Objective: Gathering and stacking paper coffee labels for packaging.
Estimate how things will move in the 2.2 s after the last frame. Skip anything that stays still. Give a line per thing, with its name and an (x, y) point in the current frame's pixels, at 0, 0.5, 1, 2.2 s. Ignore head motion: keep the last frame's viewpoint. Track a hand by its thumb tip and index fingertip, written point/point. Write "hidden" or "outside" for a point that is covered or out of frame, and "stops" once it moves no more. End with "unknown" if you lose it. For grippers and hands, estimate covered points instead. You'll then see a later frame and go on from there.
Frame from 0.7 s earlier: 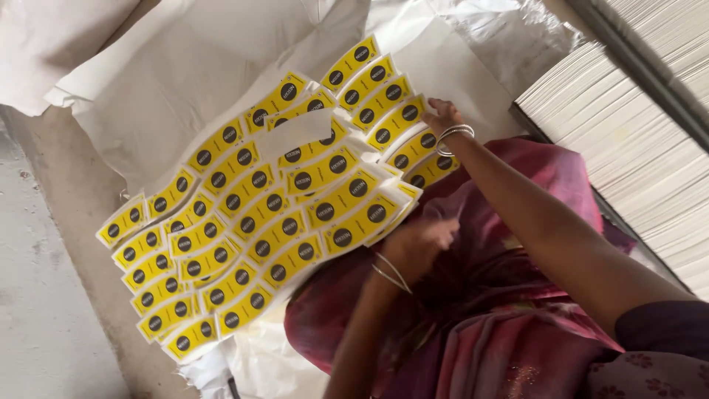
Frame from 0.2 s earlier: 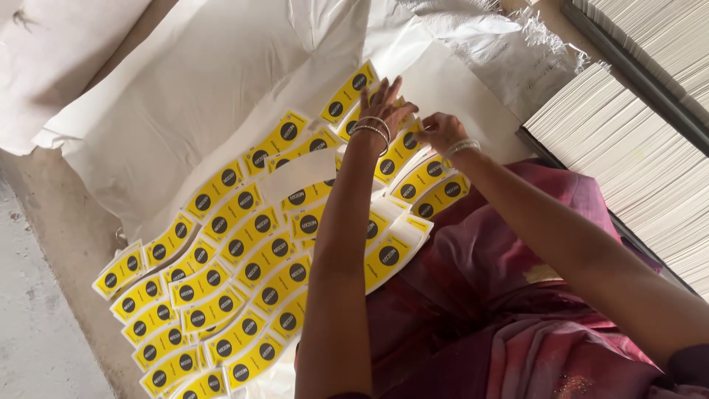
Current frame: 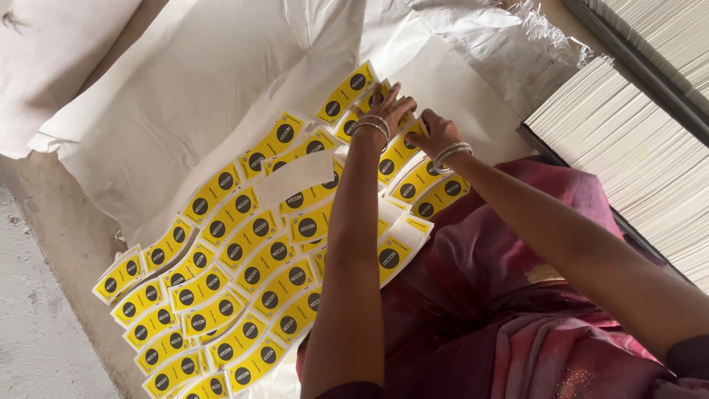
stack of yellow coffee labels: (399, 154) (405, 153) (480, 119) (462, 115)
left hand: (398, 124)/(412, 109) (394, 121)/(417, 108) (445, 137)/(440, 101) (393, 277)/(394, 260)
right hand: (407, 141)/(418, 130) (415, 155)/(421, 142) (492, 128)/(504, 114) (460, 118)/(456, 106)

